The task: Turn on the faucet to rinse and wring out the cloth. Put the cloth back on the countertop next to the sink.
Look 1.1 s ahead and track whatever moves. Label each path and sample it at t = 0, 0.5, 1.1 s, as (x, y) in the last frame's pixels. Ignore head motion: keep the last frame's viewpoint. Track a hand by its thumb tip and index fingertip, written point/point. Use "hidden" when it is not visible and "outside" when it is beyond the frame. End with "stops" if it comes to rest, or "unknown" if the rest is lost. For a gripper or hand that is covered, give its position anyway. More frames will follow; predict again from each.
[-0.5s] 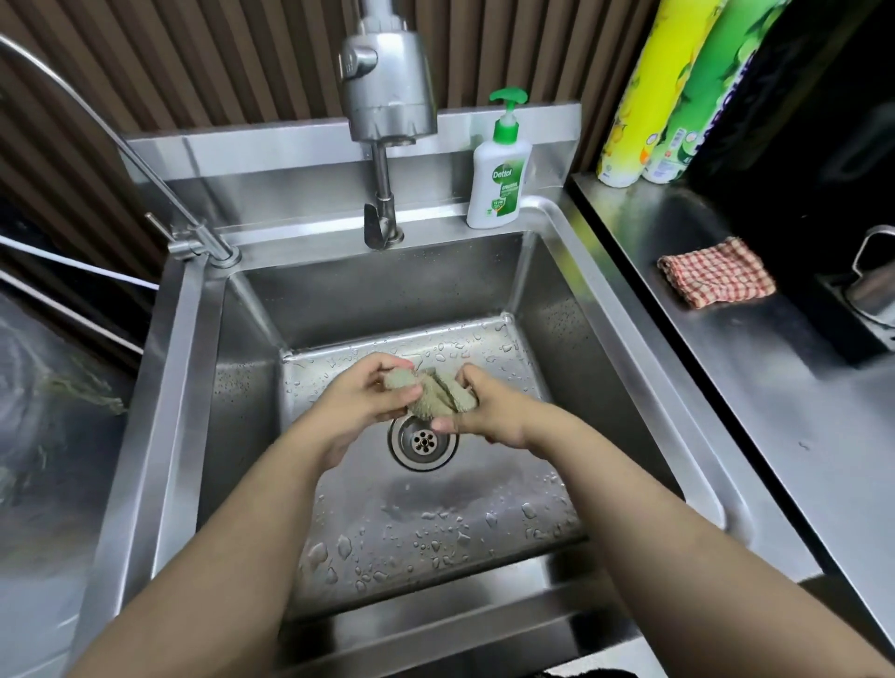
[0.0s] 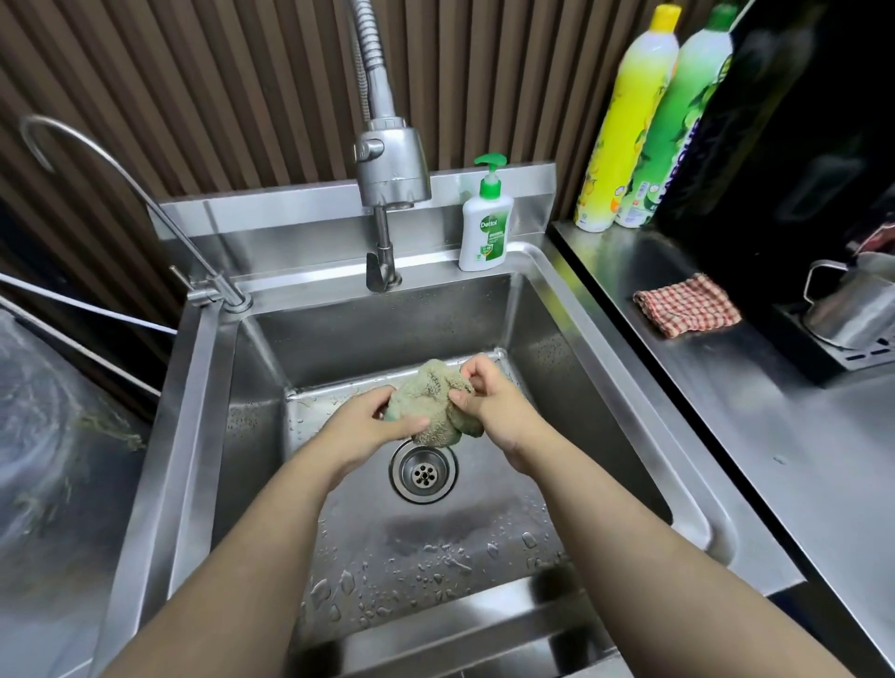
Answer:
green cloth: (432, 401) (424, 388) (524, 407)
left hand: (427, 418)/(418, 406) (390, 353)/(393, 370) (508, 356)/(499, 376)
right hand: (452, 394)/(466, 386) (443, 373)/(450, 369) (564, 368)/(574, 388)

